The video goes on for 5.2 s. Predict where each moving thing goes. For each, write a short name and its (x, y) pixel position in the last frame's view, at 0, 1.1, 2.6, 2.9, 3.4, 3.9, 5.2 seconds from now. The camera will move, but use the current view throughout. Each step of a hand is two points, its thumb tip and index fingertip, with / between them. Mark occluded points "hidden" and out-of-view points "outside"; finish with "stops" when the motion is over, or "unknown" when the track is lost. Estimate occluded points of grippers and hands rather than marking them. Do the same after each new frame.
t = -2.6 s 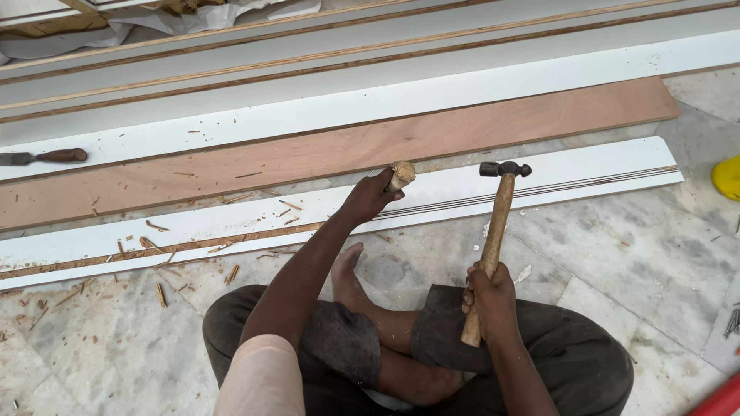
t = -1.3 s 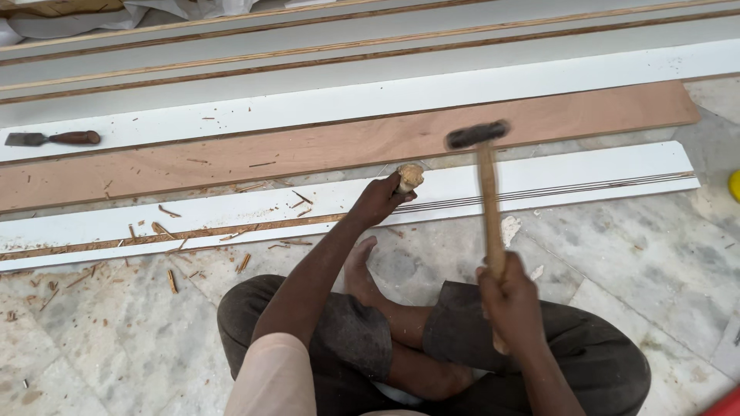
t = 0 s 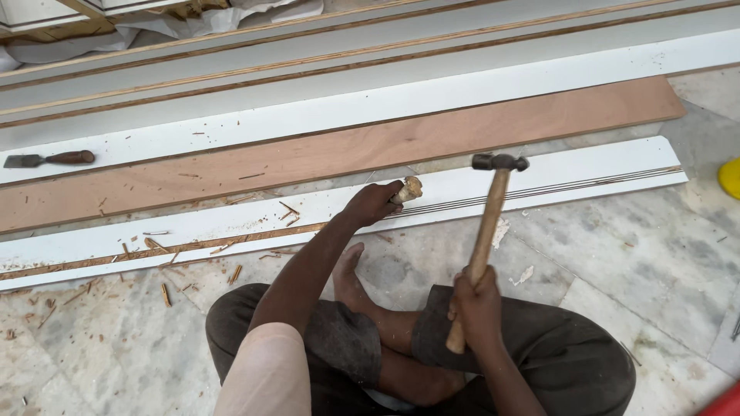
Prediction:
ball-peen hammer with wooden handle: (486, 237) (464, 241) (488, 231) (482, 230) (432, 244) (415, 260) (433, 248)
chisel with pale mushroomed wooden handle: (406, 193) (381, 185) (384, 190) (385, 189) (383, 190) (357, 208) (386, 196)
left hand: (402, 208)/(400, 192) (386, 201)/(378, 186) (385, 207)/(381, 193) (385, 205)/(380, 191) (384, 206)/(381, 187) (352, 220)/(354, 201) (386, 210)/(382, 193)
right hand: (455, 277)/(459, 276) (447, 277)/(450, 276) (464, 273)/(467, 269) (462, 273)/(465, 269) (429, 284)/(431, 282) (416, 296)/(421, 296) (434, 286)/(439, 283)

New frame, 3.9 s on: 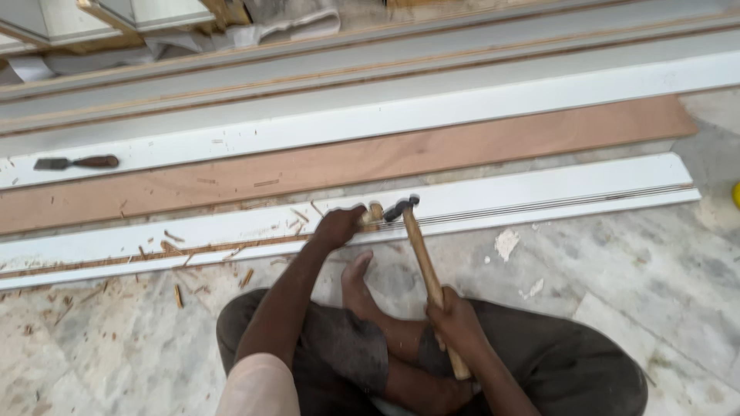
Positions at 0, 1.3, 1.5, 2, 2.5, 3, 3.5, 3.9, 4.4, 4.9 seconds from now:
ball-peen hammer with wooden handle: (425, 268) (444, 257) (458, 248) (463, 248) (492, 248) (481, 246) (479, 246) (478, 249) (469, 245) (478, 252)
chisel with pale mushroomed wooden handle: (369, 216) (398, 205) (398, 204) (366, 208) (417, 184) (422, 184) (424, 185) (425, 190) (424, 194) (427, 196)
left hand: (363, 227)/(366, 209) (397, 219)/(394, 202) (396, 219)/(391, 205) (364, 222)/(361, 204) (427, 200)/(423, 194) (441, 193)/(433, 196) (442, 194)/(435, 196) (440, 202)/(435, 199) (439, 207)/(438, 199) (440, 211)/(436, 205)
right hand: (426, 304)/(430, 305) (444, 294)/(448, 292) (448, 290)/(452, 288) (449, 285)/(452, 283) (468, 277)/(472, 278) (461, 276)/(465, 276) (459, 277)/(463, 277) (460, 282)/(464, 281) (469, 290)/(483, 287) (483, 289)/(498, 278)

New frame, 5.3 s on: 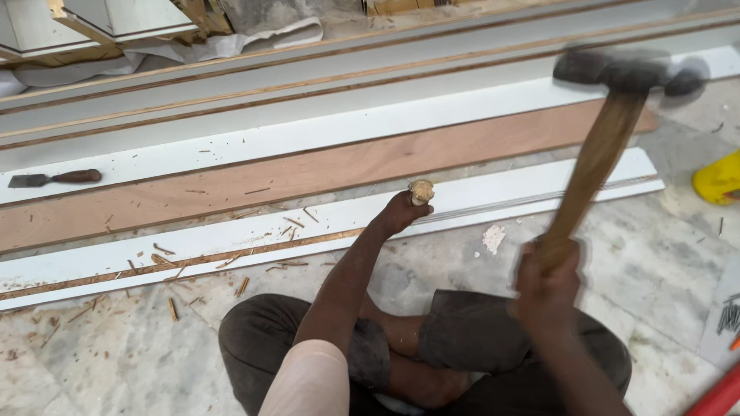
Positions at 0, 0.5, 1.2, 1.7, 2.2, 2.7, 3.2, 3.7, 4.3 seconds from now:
ball-peen hammer with wooden handle: (580, 191) (528, 214) (552, 213) (505, 243) (503, 239) (500, 239) (484, 233) (534, 222) (491, 251)
chisel with pale mushroomed wooden handle: (420, 195) (428, 190) (439, 195) (436, 191) (413, 181) (408, 190) (425, 190) (444, 195) (440, 204)
left hand: (432, 210)/(427, 203) (440, 206)/(435, 201) (447, 213)/(440, 198) (435, 208)/(433, 195) (422, 195)/(417, 193) (414, 202)/(411, 199) (428, 204)/(422, 198) (435, 210)/(438, 198) (428, 214)/(432, 208)
right hand: (527, 250)/(539, 251) (505, 254)/(512, 254) (525, 258)/(529, 258) (488, 271)/(492, 274) (486, 271)/(490, 272) (485, 275)/(489, 275) (484, 274)/(492, 271) (517, 262)/(519, 263) (485, 276)/(488, 281)

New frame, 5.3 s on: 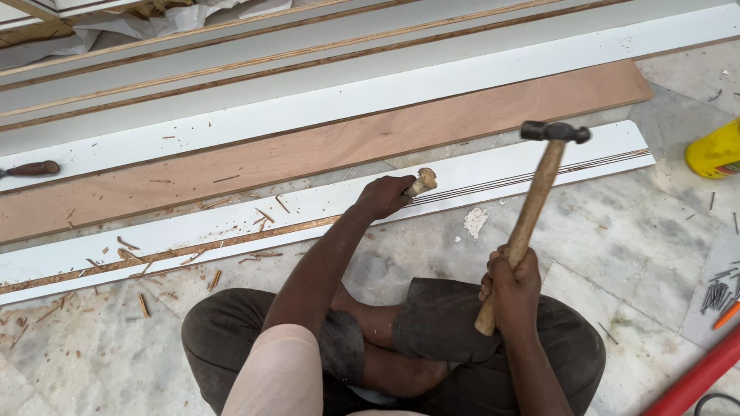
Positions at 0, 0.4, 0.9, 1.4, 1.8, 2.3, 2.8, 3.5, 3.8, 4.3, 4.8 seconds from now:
ball-peen hammer with wooden handle: (530, 214) (486, 218) (514, 220) (540, 211) (526, 212) (499, 217) (515, 223) (511, 223) (464, 239) (430, 242) (477, 238)
chisel with pale mushroomed wooden handle: (419, 185) (393, 185) (412, 183) (414, 184) (414, 185) (387, 185) (410, 184) (409, 184) (407, 184) (358, 188) (394, 182)
left hand: (409, 201)/(412, 188) (383, 199)/(387, 186) (409, 199)/(406, 184) (409, 201)/(407, 187) (406, 202)/(408, 185) (386, 203)/(382, 186) (407, 200)/(406, 183) (403, 201)/(403, 185) (400, 201)/(401, 184) (350, 208)/(355, 193) (393, 199)/(389, 178)
right hand: (491, 256)/(496, 253) (471, 265)/(473, 265) (489, 260)/(491, 257) (492, 262)/(498, 259) (487, 260)/(491, 260) (473, 261)/(478, 256) (488, 264)/(491, 259) (480, 267)/(484, 265) (455, 277)/(457, 276) (425, 284)/(430, 285) (458, 275)/(460, 274)

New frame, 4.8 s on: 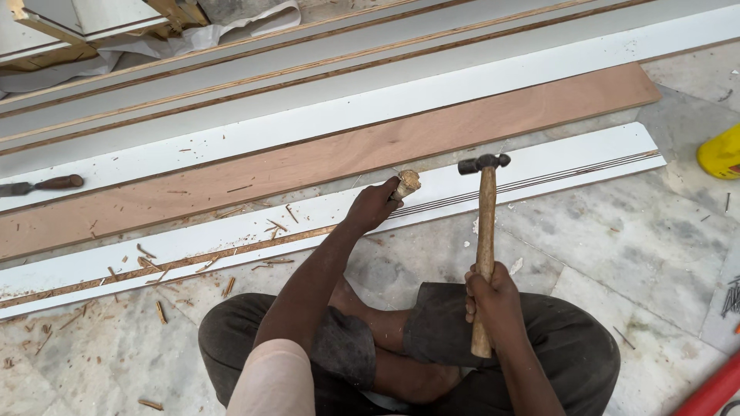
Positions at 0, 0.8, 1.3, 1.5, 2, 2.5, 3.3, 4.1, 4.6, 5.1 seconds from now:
ball-peen hammer with wooden handle: (486, 238) (543, 209) (458, 243) (488, 224) (456, 229) (500, 212) (504, 206) (452, 254) (500, 227) (459, 236)
chisel with pale mushroomed wooden handle: (404, 187) (411, 191) (412, 190) (410, 194) (374, 190) (393, 186) (403, 188) (388, 208) (411, 186) (410, 185)
left hand: (403, 203)/(399, 184) (409, 207)/(406, 188) (409, 208)/(408, 190) (406, 209)/(404, 193) (372, 207)/(370, 190) (395, 201)/(390, 186) (401, 205)/(397, 187) (377, 214)/(381, 206) (410, 203)/(404, 192) (411, 200)/(404, 189)
right hand: (468, 274)/(470, 274) (511, 261)/(515, 254) (449, 279)/(456, 283) (473, 264)/(476, 265) (450, 269)/(453, 272) (479, 252)/(481, 251) (476, 253)/(478, 252) (443, 275)/(446, 279) (476, 254)/(480, 254) (447, 270)/(450, 269)

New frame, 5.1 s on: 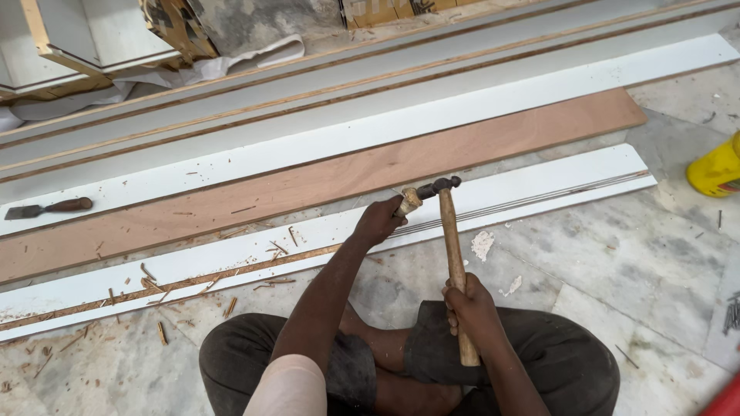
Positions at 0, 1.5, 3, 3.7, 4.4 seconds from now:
ball-peen hammer with wooden handle: (454, 254) (465, 248) (463, 264) stops
chisel with pale mushroomed wooden handle: (406, 205) (410, 204) (360, 222) (419, 191) (422, 191)
left hand: (407, 220)/(400, 208) (412, 221)/(406, 208) (366, 229)/(358, 218) (437, 197)/(433, 193) (440, 196)/(436, 194)
right hand: (444, 288)/(448, 288) (454, 280)/(457, 281) stops

